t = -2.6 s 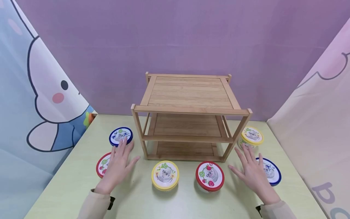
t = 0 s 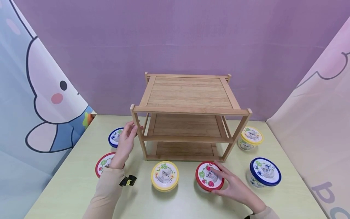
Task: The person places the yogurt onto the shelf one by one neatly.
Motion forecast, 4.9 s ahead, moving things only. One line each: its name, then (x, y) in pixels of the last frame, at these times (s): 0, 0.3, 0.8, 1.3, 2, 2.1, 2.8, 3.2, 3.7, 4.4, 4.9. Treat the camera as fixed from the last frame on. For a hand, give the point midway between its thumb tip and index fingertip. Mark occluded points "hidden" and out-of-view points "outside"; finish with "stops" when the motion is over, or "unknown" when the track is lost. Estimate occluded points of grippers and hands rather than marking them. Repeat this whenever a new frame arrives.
right hand: (210, 180) (208, 181) (207, 179) (205, 177) (207, 177) (208, 178) (207, 178) (206, 178) (205, 177) (203, 174) (203, 173)

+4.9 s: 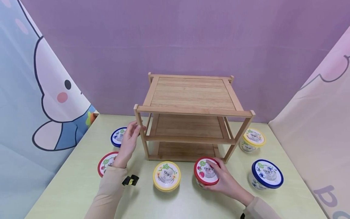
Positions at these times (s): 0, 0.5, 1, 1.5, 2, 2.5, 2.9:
red-lidded strawberry yogurt tub: (208, 172) (207, 168) (208, 159) (200, 145) (191, 136) (181, 120) (173, 106)
right hand: (204, 174) (205, 170) (205, 159) (197, 145) (188, 135) (179, 116) (171, 100)

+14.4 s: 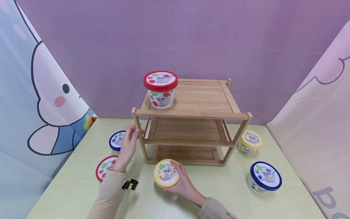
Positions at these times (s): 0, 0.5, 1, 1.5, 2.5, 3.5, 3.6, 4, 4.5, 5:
yellow-lidded yogurt tub: (167, 174) (172, 169) (179, 164) (190, 154) (207, 133) (219, 99) (219, 97) (220, 92) stops
right hand: (166, 176) (170, 172) (178, 166) (188, 155) (207, 130) (219, 92) (219, 89) (220, 84) stops

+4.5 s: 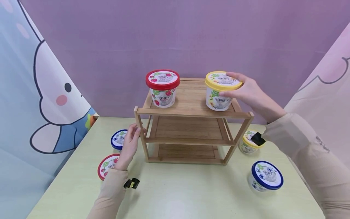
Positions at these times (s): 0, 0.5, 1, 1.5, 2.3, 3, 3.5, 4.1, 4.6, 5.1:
right hand: (222, 82) (222, 82) (223, 83) (224, 84) (226, 84) (240, 90) (251, 106) (259, 127) (262, 142) (266, 155)

